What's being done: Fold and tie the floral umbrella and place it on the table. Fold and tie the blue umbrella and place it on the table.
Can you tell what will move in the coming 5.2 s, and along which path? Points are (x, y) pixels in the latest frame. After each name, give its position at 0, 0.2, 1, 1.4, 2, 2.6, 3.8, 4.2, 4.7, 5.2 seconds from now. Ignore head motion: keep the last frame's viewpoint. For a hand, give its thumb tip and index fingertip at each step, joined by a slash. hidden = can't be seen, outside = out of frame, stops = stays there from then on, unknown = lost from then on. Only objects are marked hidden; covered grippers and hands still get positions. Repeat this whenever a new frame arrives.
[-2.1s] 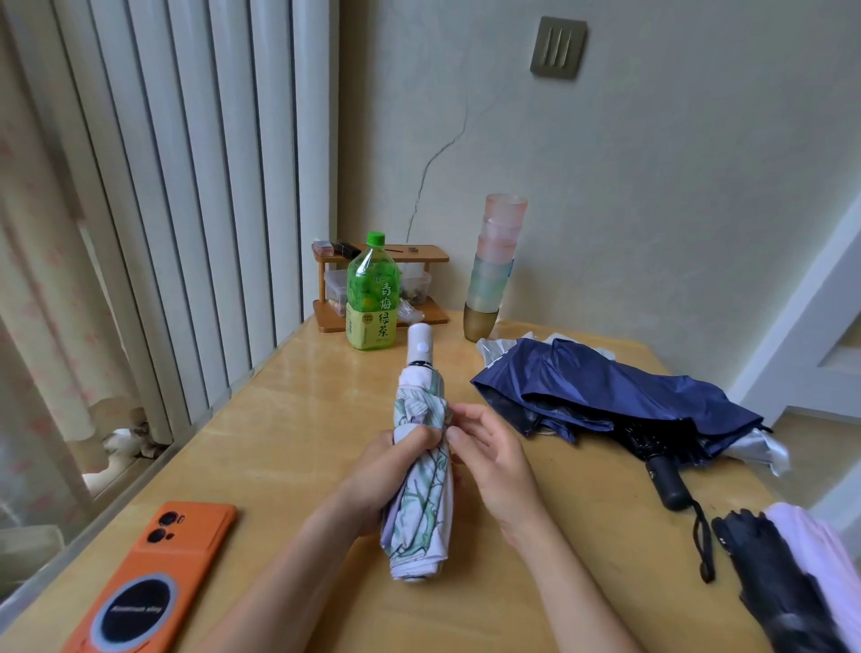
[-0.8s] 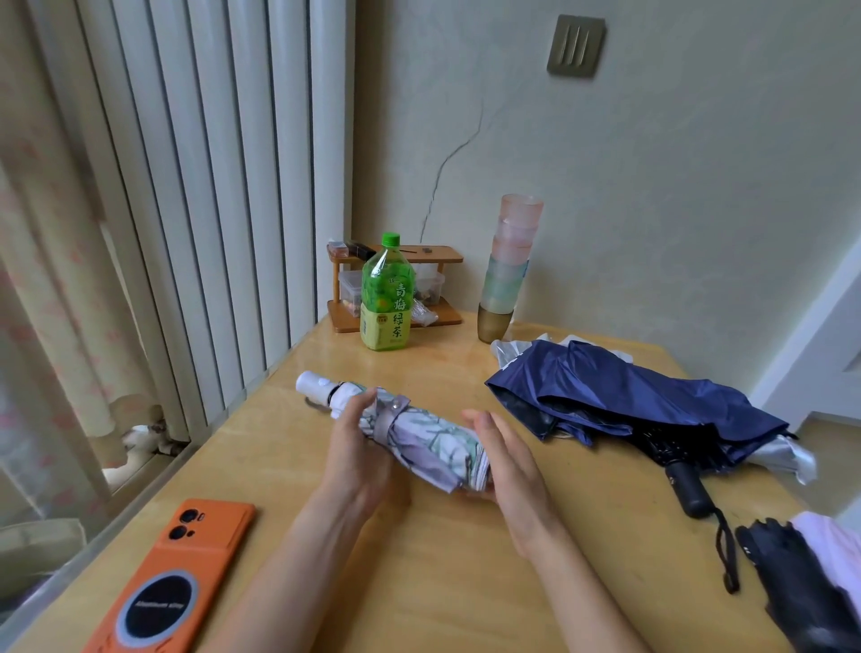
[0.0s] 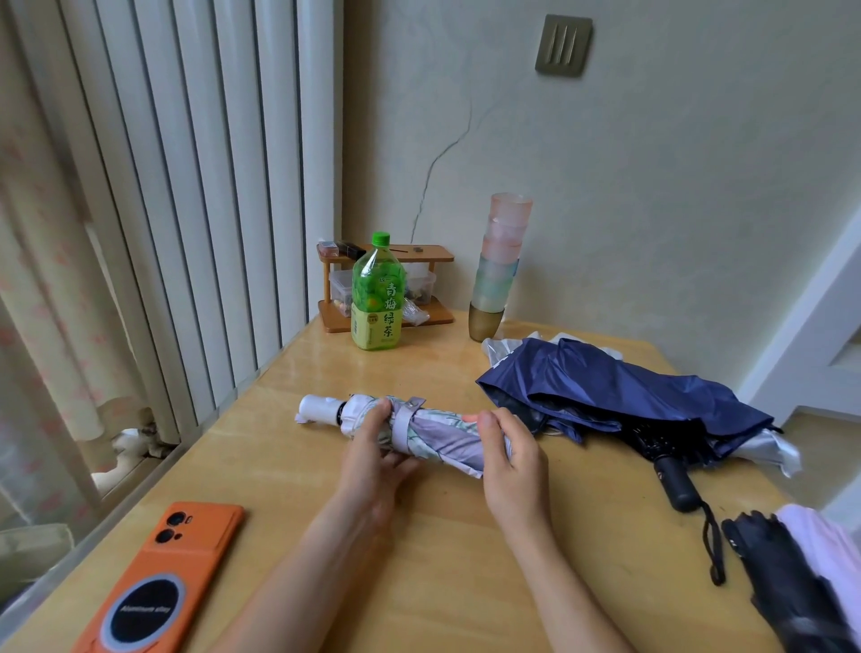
white floral umbrella: (410, 429) (407, 427) (393, 434) (368, 439) (433, 460) (655, 621) outside outside (775, 634) (775, 634)
left hand: (395, 404)/(412, 408) (378, 399)/(409, 405) (381, 388)/(397, 410) (352, 394)/(363, 413) (402, 403)/(446, 422) (503, 544)/(506, 494) (565, 612)/(620, 637) (507, 523)/(516, 501) (447, 518)/(439, 503) (451, 510)/(444, 490)
right hand: (490, 413)/(468, 427) (441, 435)/(465, 422) (473, 423)/(463, 420) (446, 431)/(448, 463) (418, 456)/(445, 414) (575, 520)/(602, 512) (781, 622)/(765, 640) outside/(707, 563) (671, 485)/(678, 466) (627, 449)/(642, 460)

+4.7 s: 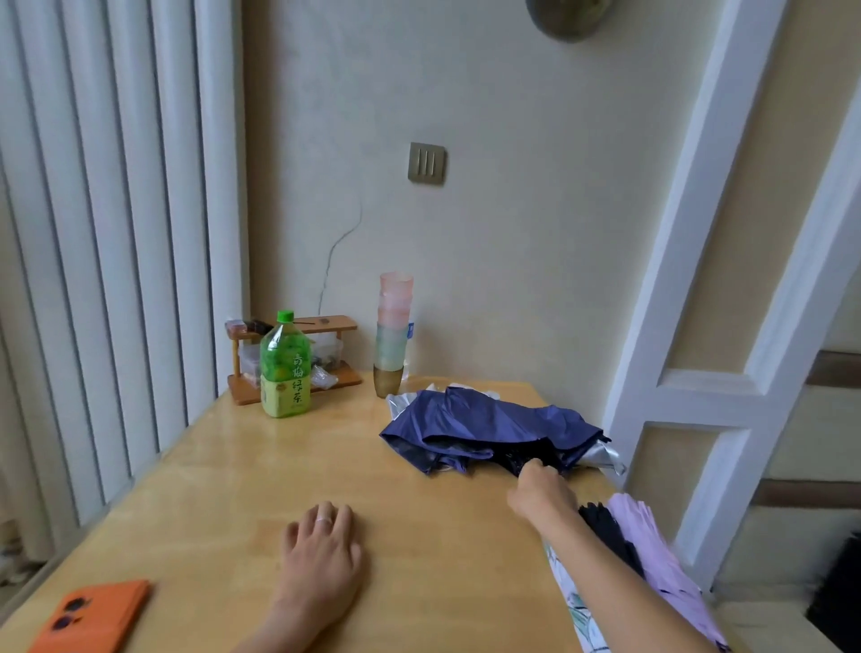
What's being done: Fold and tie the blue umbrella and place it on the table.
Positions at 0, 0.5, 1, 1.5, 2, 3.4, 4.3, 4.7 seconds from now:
navy blue umbrella: (491, 431) (490, 426) (413, 426) (320, 474) (327, 471) (329, 479) (345, 460) (335, 462)
left hand: (350, 555)/(345, 544) (352, 546)/(348, 531) (300, 503)/(299, 483) (311, 438)/(305, 444) (299, 455)/(316, 454) (249, 436)/(294, 462) (285, 500)/(260, 455) (291, 491)/(260, 458)
right hand: (525, 491)/(532, 475) (497, 469)/(509, 476) (440, 479)/(456, 475) (334, 559)/(343, 488) (344, 450)/(360, 426) (307, 477)/(316, 488) (347, 475)/(362, 450) (328, 460)/(361, 445)

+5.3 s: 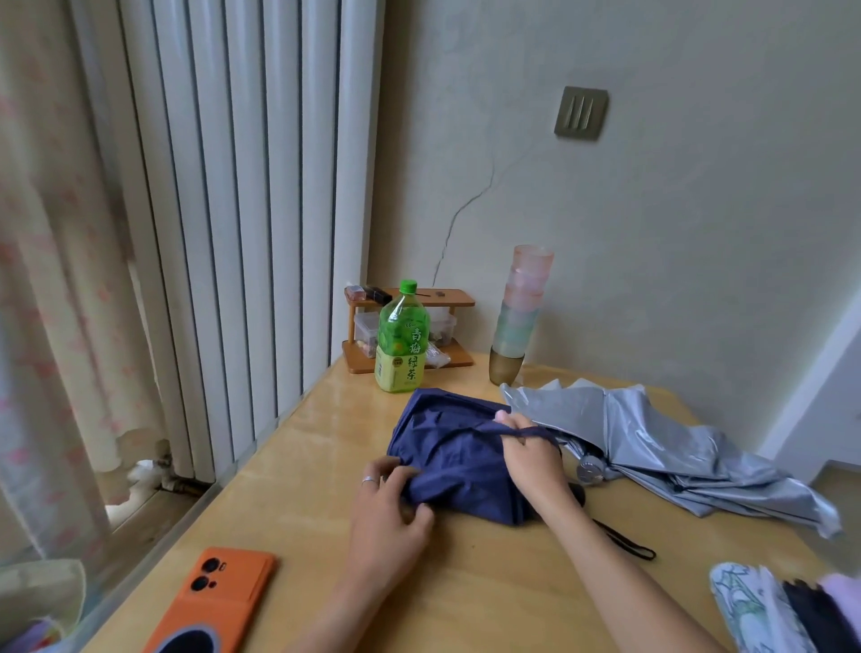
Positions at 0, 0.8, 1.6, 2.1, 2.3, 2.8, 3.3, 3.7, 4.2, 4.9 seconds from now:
left hand: (424, 508)/(427, 476) (425, 538)/(440, 460) (436, 529)/(444, 496) (397, 492)/(386, 483) (380, 499)/(378, 506) (365, 523)/(377, 498) (394, 513)/(409, 489) (391, 520)/(414, 511) (404, 523)/(412, 511) (392, 518)/(410, 497)
right hand: (503, 416)/(497, 431) (503, 488)/(514, 529) (475, 429)/(474, 430) (472, 480)/(482, 432) (476, 499)/(473, 477) (451, 541)/(452, 538) (462, 511)/(460, 526) (461, 539)/(463, 541) (473, 532)/(477, 532) (475, 532)/(479, 532)

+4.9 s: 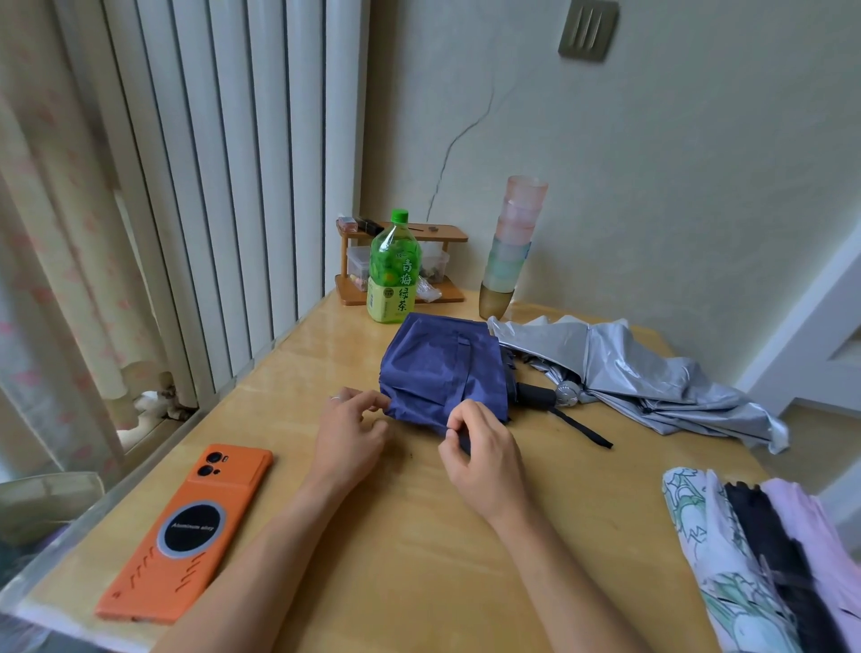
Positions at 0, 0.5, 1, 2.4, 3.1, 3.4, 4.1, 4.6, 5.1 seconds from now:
left hand: (379, 426)/(396, 408) (384, 408)/(392, 426) (385, 399)/(388, 421) (366, 426)/(358, 428) (417, 444)/(414, 399) (430, 449)/(411, 399) (445, 460)/(408, 399) (372, 398)/(381, 387) (372, 418)/(366, 402)
right hand: (454, 435)/(457, 435) (439, 447)/(444, 437) (450, 451)/(451, 444) (450, 473)/(466, 497) (426, 438)/(421, 403) (450, 438)/(462, 404) (495, 417)/(513, 392) (520, 435)/(501, 447) (431, 431)/(425, 453)

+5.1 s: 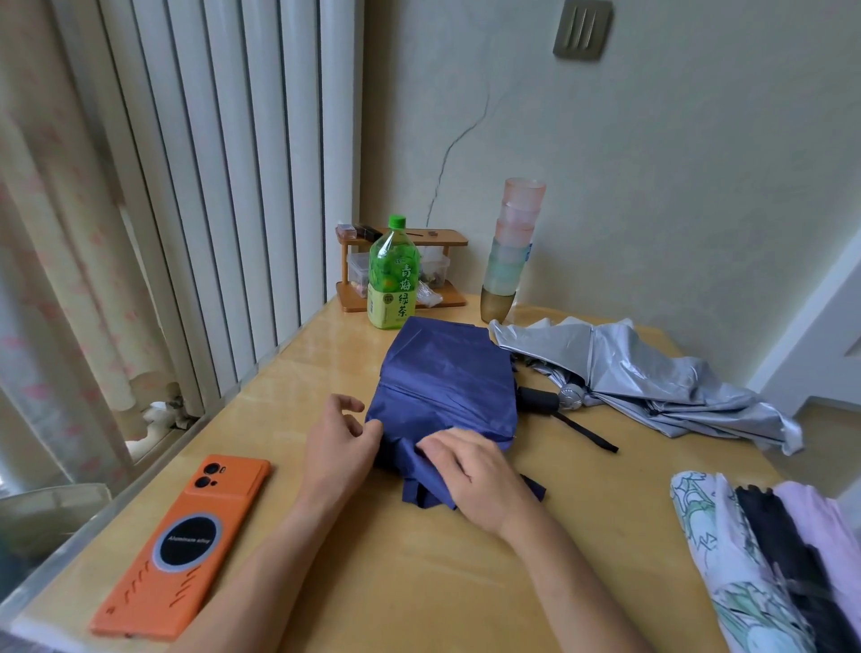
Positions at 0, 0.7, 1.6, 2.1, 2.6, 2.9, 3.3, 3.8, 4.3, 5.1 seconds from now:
left hand: (370, 426)/(365, 410) (375, 409)/(375, 409) (388, 414)/(388, 437) (370, 400)/(376, 431) (378, 395)/(388, 422) (375, 400)/(371, 430) (368, 414)/(361, 437) (367, 426)/(352, 450) (369, 425)/(356, 453) (372, 423)/(395, 416)
right hand: (429, 439)/(425, 460) (465, 418)/(472, 405) (464, 455)/(465, 443) (468, 434)/(488, 445) (452, 453)/(428, 419) (419, 449)/(411, 439) (401, 537)/(376, 531) (526, 441)/(511, 446) (525, 429)/(517, 431) (442, 476)/(442, 444)

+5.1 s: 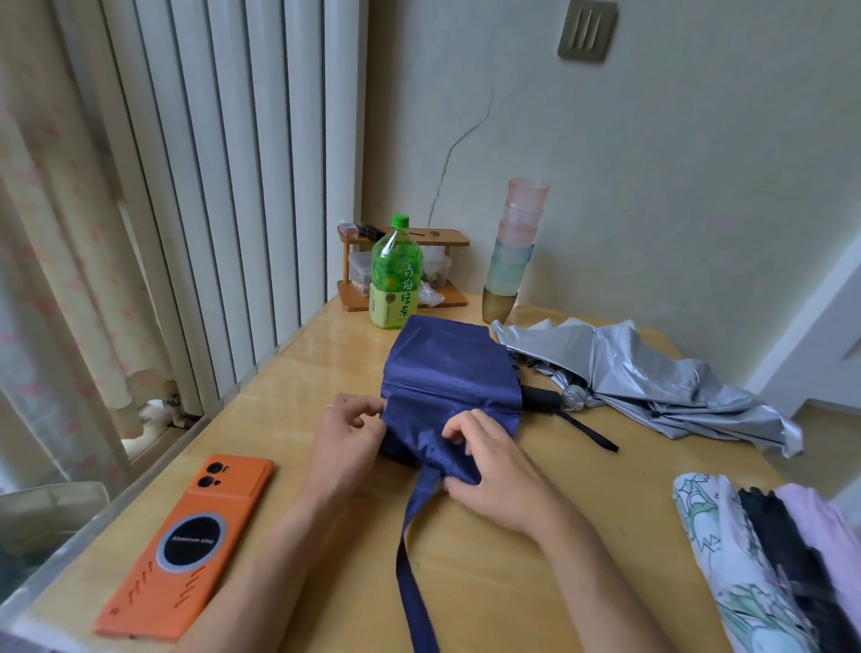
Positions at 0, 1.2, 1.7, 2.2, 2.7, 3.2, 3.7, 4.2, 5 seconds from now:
left hand: (376, 423)/(399, 417) (399, 431)/(405, 418) (409, 426)/(427, 406) (409, 427)/(423, 406) (410, 430)/(424, 409) (409, 431)/(422, 409) (417, 432)/(422, 402) (422, 441)/(422, 404) (459, 481)/(430, 409)
right hand: (447, 477)/(447, 445) (439, 468)/(449, 472) (420, 500)/(447, 519) (408, 562)/(423, 594) (406, 533)/(403, 536) (441, 495)/(442, 487) (470, 481)/(457, 482) (441, 496)/(424, 497) (521, 407)/(519, 384)

